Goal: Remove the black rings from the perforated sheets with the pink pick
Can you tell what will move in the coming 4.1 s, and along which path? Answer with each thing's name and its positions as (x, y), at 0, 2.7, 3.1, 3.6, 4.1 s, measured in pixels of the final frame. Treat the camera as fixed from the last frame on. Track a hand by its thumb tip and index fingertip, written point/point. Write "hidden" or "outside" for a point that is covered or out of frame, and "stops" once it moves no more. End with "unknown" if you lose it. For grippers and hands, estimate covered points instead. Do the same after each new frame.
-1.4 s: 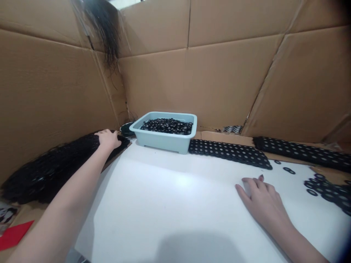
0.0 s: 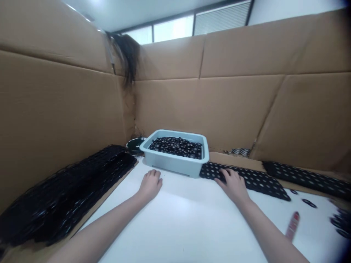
black perforated ring sheet: (244, 179) (234, 241) (230, 241) stops
right hand: (219, 178)/(221, 171) (283, 232)/(303, 254) (294, 222)/(303, 235) (225, 194)/(227, 181) (205, 189)/(213, 169)

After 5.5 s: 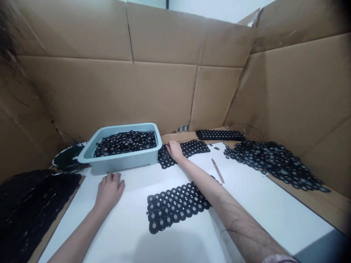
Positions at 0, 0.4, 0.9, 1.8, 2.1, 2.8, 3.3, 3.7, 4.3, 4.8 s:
black perforated ring sheet: (181, 203) (181, 203) (181, 203) (181, 203) (181, 203) (193, 201) stops
left hand: (122, 180)/(120, 176) (122, 180)/(120, 176) (123, 180)/(120, 175) (123, 180)/(120, 175) (125, 181)/(124, 177) (150, 211)/(153, 200) (148, 209)/(153, 196) (148, 208)/(153, 197) (149, 206)/(154, 200) (149, 206)/(154, 202)
right hand: (168, 145)/(169, 145) (187, 145)/(188, 141) (183, 148)/(185, 143) (174, 144)/(178, 142) (210, 160)/(215, 158) (221, 170)/(216, 169) (215, 170)/(213, 167) stops

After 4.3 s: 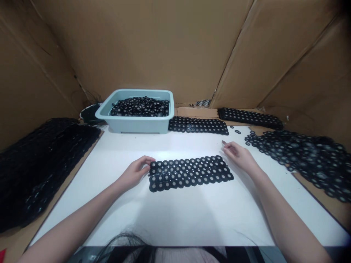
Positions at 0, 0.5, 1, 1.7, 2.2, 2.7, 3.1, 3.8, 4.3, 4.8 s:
pink pick: (229, 148) (230, 148) (191, 167) (164, 168) (163, 173) (163, 173) (165, 170) (165, 172) (159, 180) (170, 170)
black perforated ring sheet: (190, 172) (190, 173) (189, 174) (188, 171) (185, 169) (186, 168) (186, 167) (186, 167) (184, 168) (182, 168)
left hand: (150, 165)/(156, 162) (150, 166)/(155, 164) (151, 168)/(154, 166) (148, 165)/(148, 162) (147, 167)/(144, 166) (146, 167)/(144, 163) (148, 171)/(147, 160) (148, 174)/(148, 161) (148, 171)/(146, 165) (146, 166)/(143, 169)
right hand: (225, 150)/(225, 150) (224, 150)/(224, 150) (193, 158)/(193, 163) (163, 165)/(163, 168) (161, 170)/(158, 168) (160, 169)/(160, 168) (162, 166)/(162, 164) (164, 168)/(163, 168) (157, 174)/(154, 177) (166, 164)/(164, 164)

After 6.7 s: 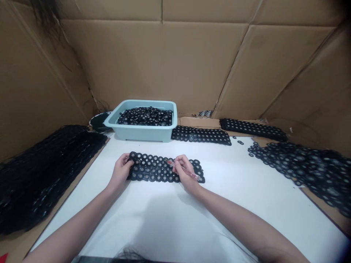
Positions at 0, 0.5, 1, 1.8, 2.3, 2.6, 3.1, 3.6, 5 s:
pink pick: (183, 169) (184, 169) (189, 162) (186, 162) (189, 157) (189, 157) (188, 158) (187, 160) (186, 161)
black perforated ring sheet: (166, 169) (164, 170) (152, 162) (147, 157) (146, 157) (145, 157) (146, 157) (149, 157) (153, 158)
left hand: (135, 162)/(136, 157) (141, 160)/(138, 160) (125, 152)/(123, 155) (121, 150)/(119, 152) (120, 149)/(117, 152) (119, 149)/(116, 151) (120, 150)/(118, 152) (127, 152)/(125, 154) (137, 158)/(134, 156)
right hand: (177, 161)/(176, 163) (177, 160)/(177, 163) (184, 154)/(183, 157) (181, 156)/(181, 158) (183, 153)/(182, 156) (182, 152)/(181, 157) (181, 153)/(180, 157) (180, 156)/(179, 160) (180, 156)/(179, 160)

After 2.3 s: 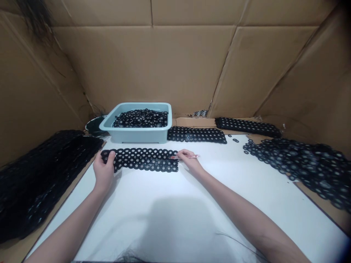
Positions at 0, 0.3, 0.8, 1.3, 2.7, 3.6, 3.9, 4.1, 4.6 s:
black perforated ring sheet: (141, 159) (140, 159) (142, 159) (144, 159) (149, 159) stops
left hand: (115, 152)/(112, 155) (114, 152)/(111, 154) (116, 153)/(113, 155) (122, 155)/(121, 157) (132, 160)/(130, 159) (137, 163)/(134, 161) stops

